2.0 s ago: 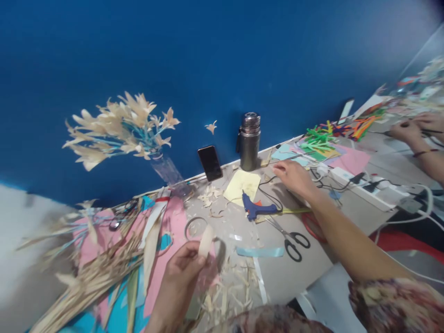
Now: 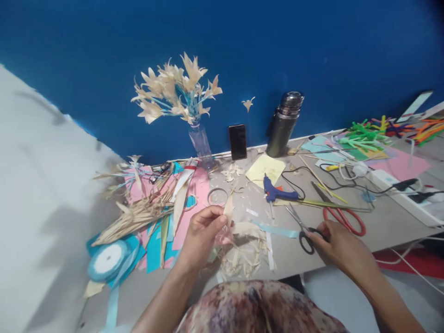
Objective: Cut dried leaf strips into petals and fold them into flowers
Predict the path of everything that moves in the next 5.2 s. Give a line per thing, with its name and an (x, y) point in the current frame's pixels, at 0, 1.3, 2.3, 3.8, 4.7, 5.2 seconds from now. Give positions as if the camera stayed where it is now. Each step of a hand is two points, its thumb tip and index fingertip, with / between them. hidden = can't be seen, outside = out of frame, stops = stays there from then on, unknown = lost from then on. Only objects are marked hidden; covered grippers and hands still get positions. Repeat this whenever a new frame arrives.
pale dried leaf strip: (228, 209) (230, 219) (237, 220) (219, 236) (219, 238) (219, 225)
black-handled scissors: (304, 229) (255, 238) (248, 235) (262, 258) (264, 258) (258, 238)
left hand: (228, 217)/(227, 220) (230, 221)/(228, 222) (238, 220)/(235, 224) (221, 233)/(215, 238) (220, 241)/(213, 241) (215, 227)/(211, 231)
right hand: (309, 234)/(323, 238) (258, 251)/(251, 259) (248, 245)/(247, 259) (263, 286)/(270, 281) (264, 289)/(277, 283) (255, 265)/(261, 265)

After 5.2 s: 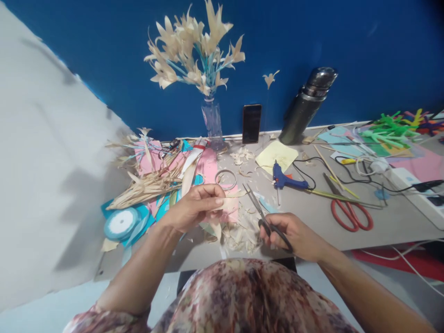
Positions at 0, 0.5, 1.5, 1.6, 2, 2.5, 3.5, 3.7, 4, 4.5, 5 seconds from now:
pale dried leaf strip: (230, 201) (231, 198) (226, 206) (228, 204) (232, 185) (233, 180) (229, 182) (230, 184) (233, 186) (251, 202) (250, 213)
black-handled scissors: (264, 219) (250, 222) (250, 226) (251, 225) (252, 220) (249, 208) (248, 217) (248, 219) (250, 219) (273, 194) (266, 193)
left hand: (227, 202)/(221, 206) (233, 200)/(226, 201) (233, 187)/(229, 199) (236, 194)/(231, 201) (237, 183)/(233, 188) (237, 177)/(229, 183) (235, 184)/(228, 188) (237, 187)/(229, 191) (239, 188)/(231, 192) (252, 201)/(244, 204) (254, 218)/(247, 219)
right hand: (263, 241)/(265, 242) (247, 239)/(256, 240) (247, 238)/(268, 238) (248, 236)/(268, 237) (253, 230)/(270, 232) (242, 221)/(246, 227) (240, 231)/(252, 239) (242, 233)/(252, 239) (241, 233)/(254, 241) (250, 205)/(255, 196) (251, 210)/(254, 203)

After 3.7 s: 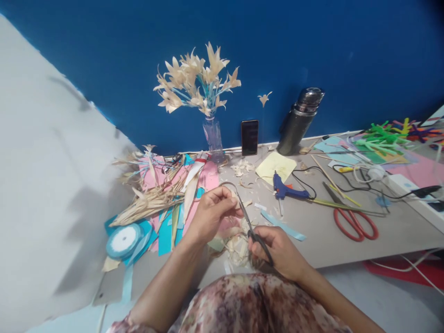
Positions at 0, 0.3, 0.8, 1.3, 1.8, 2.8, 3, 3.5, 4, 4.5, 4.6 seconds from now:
pale dried leaf strip: (233, 197) (236, 198) (254, 214) (253, 225) (239, 199) (237, 203) (238, 206) (251, 221) (251, 222) (249, 218) (249, 213)
black-handled scissors: (252, 231) (253, 231) (274, 205) (268, 205) (249, 224) (248, 230) (259, 217) (273, 205) (274, 207) stops
left hand: (240, 199)/(232, 204) (242, 201)/(233, 205) (255, 214)/(247, 216) (257, 230)/(251, 231) (244, 204)/(238, 208) (243, 210)/(235, 213) (242, 212)/(235, 215) (241, 220)/(237, 224) (251, 223)/(247, 228) (250, 219)/(249, 222) (241, 213)/(245, 216)
right hand: (246, 246)/(257, 253) (245, 246)/(259, 255) (253, 217)/(257, 207) (254, 222)/(257, 215) (247, 235)/(247, 248) (247, 240)/(256, 262) (251, 226)/(251, 239) (254, 216)/(257, 212) (252, 221)/(257, 215) (253, 215)/(257, 214) (255, 211)/(259, 210)

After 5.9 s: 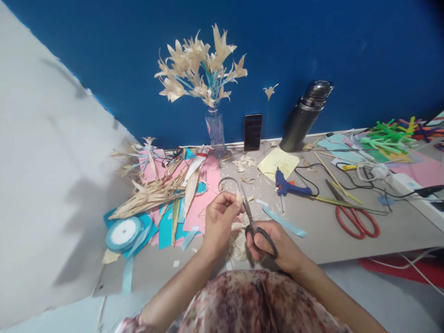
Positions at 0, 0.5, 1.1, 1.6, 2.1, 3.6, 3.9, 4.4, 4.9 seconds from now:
pale dried leaf strip: (239, 198) (241, 199) (239, 198) (240, 200) (240, 199) (258, 198) (258, 205) (263, 207) (263, 202)
black-handled scissors: (253, 227) (252, 226) (251, 225) (252, 228) (257, 225) (275, 194) (274, 198) (274, 203) (273, 205)
left hand: (243, 200)/(238, 208) (243, 202)/(239, 208) (242, 202)/(237, 208) (244, 203)/(237, 209) (243, 202)/(238, 209) (259, 195)/(254, 202) (263, 204)/(255, 208) (264, 200)/(257, 206) (270, 202)/(261, 206)
right hand: (253, 237)/(253, 253) (250, 240)/(259, 256) (251, 238)/(259, 256) (251, 239)/(260, 259) (261, 231)/(255, 252) (257, 201)/(265, 197) (253, 208)/(262, 204) (261, 209)/(267, 206) (264, 205)/(267, 202)

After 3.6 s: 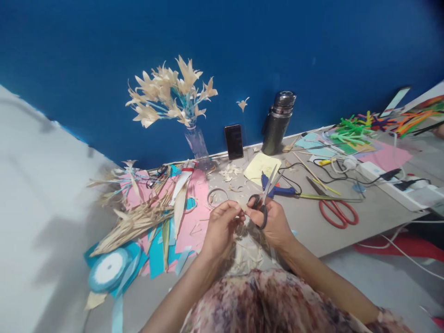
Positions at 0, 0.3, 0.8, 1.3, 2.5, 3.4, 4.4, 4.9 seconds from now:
pale dried leaf strip: (243, 209) (244, 216) (249, 217) (249, 211) hidden hidden hidden hidden
black-handled scissors: (263, 200) (262, 205) (266, 207) (266, 207) (251, 229) (287, 216) (306, 209) (306, 209)
left hand: (244, 207)/(241, 213) (249, 215)/(242, 220) (249, 211)/(244, 217) (255, 212)/(248, 216) (251, 222)/(252, 232) (242, 224)/(243, 226) unknown
right hand: (243, 213)/(250, 206) (240, 221)/(248, 214) (248, 220)/(253, 216) (251, 214)/(254, 211) (246, 251)/(248, 248) (294, 221)/(288, 215) unknown

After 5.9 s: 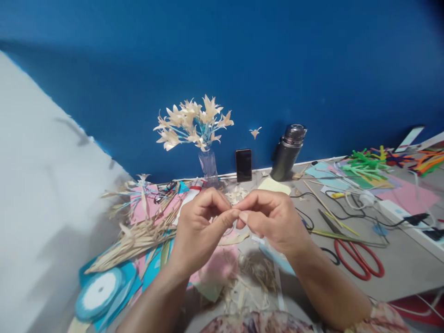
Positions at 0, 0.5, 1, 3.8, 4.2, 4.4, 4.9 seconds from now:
right hand: (238, 216)/(235, 217) (240, 214)/(235, 213) (243, 213)/(237, 215) (354, 229)/(389, 286) (254, 301)/(251, 320) (259, 285)/(267, 312) (276, 292)/(282, 296)

